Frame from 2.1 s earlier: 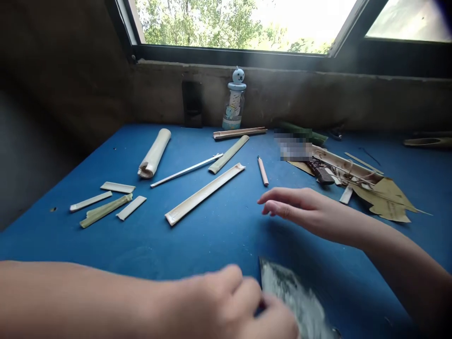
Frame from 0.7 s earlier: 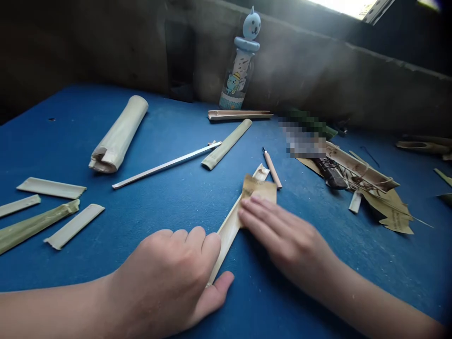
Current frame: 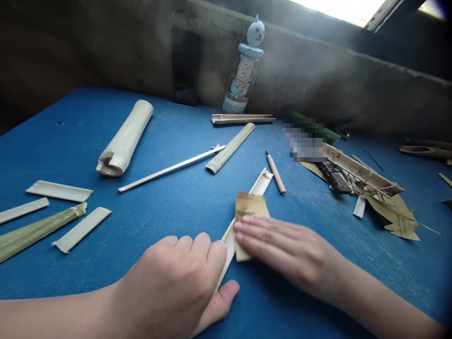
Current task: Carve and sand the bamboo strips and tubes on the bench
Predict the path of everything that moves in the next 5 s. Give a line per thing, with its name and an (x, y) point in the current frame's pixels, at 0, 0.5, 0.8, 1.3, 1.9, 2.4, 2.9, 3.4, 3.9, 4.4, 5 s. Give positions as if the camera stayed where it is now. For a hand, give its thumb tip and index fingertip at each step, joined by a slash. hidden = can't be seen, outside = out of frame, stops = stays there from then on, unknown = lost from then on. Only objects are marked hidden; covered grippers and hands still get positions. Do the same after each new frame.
long pale split bamboo strip: (235, 231) (237, 228) (238, 225) (242, 219) (237, 231) (236, 230) (237, 227) (233, 235) (234, 237) (234, 238) (234, 242)
small tan-backed sandpaper piece: (251, 224) (265, 198) (267, 191) (279, 178) (254, 220) (252, 216) (267, 192) (249, 236) (253, 216) (270, 199) (262, 206)
left hand: (221, 275)/(209, 274) (224, 275)/(207, 275) (224, 275)/(207, 277) (222, 270)/(208, 273) (224, 273)/(203, 277) (222, 272)/(203, 277) (225, 275)/(204, 280) (227, 281)/(205, 284) (227, 282)/(203, 285) (222, 287)/(200, 296) (225, 292)/(199, 297)
right hand: (263, 251)/(235, 240) (264, 238)/(239, 227) (271, 214)/(248, 209) (276, 203)/(254, 197) (263, 225)/(246, 217) (267, 223)/(247, 218) (275, 211)/(249, 203) (266, 230)/(241, 224) (268, 230)/(240, 225) (277, 224)/(249, 223) (271, 220)/(250, 220)

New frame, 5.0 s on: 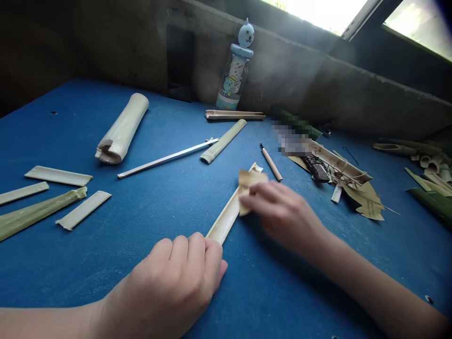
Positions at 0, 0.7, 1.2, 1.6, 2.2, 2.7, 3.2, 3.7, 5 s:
small tan-backed sandpaper piece: (251, 189) (240, 220) (250, 201) (239, 242) (253, 210) (248, 221) (248, 227) (253, 220) (264, 193)
left hand: (218, 259)/(195, 266) (215, 256)/(197, 274) (215, 260)/(196, 274) (210, 257)/(197, 279) (216, 260)/(195, 273) (215, 261)/(194, 274) (217, 257)/(195, 281) stops
right hand: (258, 201)/(241, 203) (237, 230)/(228, 229) (243, 224)/(232, 225) (242, 235)/(228, 238) (247, 216)/(231, 219) (250, 224)/(228, 227) (248, 232)/(229, 234) (255, 224)/(233, 225) (269, 194)/(249, 196)

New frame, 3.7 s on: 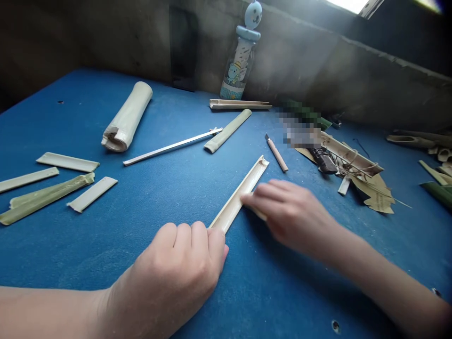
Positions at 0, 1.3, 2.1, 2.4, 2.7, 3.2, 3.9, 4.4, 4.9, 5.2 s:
long pale split bamboo strip: (230, 209) (233, 206) (232, 207) (230, 210) (230, 210) (230, 209) (236, 207) (238, 222) (224, 207) (224, 213)
small tan-backed sandpaper piece: (256, 208) (268, 183) (267, 188) (264, 188) (262, 194) (270, 173) (255, 204) (306, 168) (289, 189) (270, 180)
left hand: (218, 244)/(199, 262) (222, 244)/(198, 262) (223, 249)/(197, 258) (223, 249)/(195, 259) (224, 251)/(195, 261) (224, 252)/(194, 262) (221, 247)/(195, 253) (251, 199)/(254, 198) (221, 203)/(198, 215) (220, 216)/(197, 229)
right hand: (258, 212)/(235, 213) (273, 183)/(252, 186) (271, 181)/(252, 183) (269, 181)/(250, 180) (265, 182)/(247, 183) (271, 185)/(250, 185) (271, 204)/(248, 203) (301, 171)/(286, 166) (287, 184)/(268, 180) (268, 185)/(251, 184)

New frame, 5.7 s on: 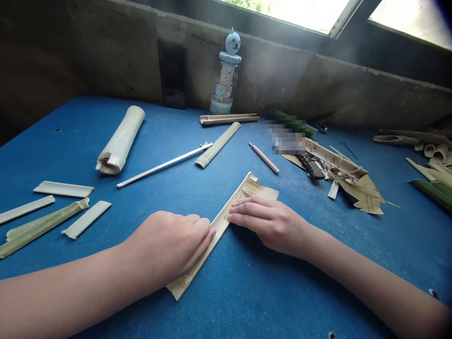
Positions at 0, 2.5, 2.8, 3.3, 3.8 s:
long pale split bamboo strip: (216, 229) (247, 174) (240, 186) (229, 197) (236, 176)
small tan-backed sandpaper piece: (253, 199) (263, 176) (270, 170) (252, 186) (269, 160)
left hand: (212, 229)/(194, 245) (162, 70)/(160, 72) (158, 68)/(158, 71) unknown
right hand: (252, 205)/(233, 210) (251, 196)/(232, 200) (251, 193)/(234, 195) (244, 205)/(227, 207) (255, 178)/(239, 174)

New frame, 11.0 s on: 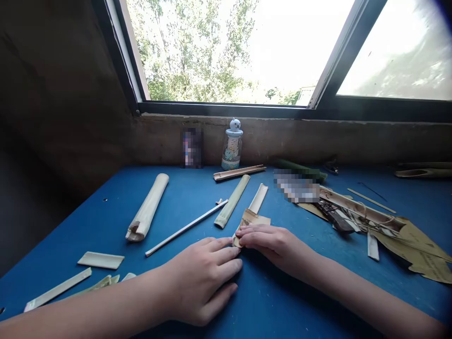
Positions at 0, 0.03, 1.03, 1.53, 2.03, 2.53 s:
long pale split bamboo strip: (249, 216) (248, 216) (247, 219) (245, 225) (243, 225) (243, 222)
small tan-backed sandpaper piece: (255, 223) (255, 220) (264, 205) (253, 228) (265, 203) (257, 219)
left hand: (237, 288)/(245, 271) (236, 288)/(245, 272) (232, 280)/(246, 274) (232, 298)/(233, 299) (237, 288)/(243, 267) (229, 276)/(234, 280)
right hand: (248, 235)/(239, 241) (249, 232)/(241, 239) (251, 223)/(243, 230) (254, 242)/(244, 257) (257, 224)/(247, 229) (254, 235)/(236, 236)

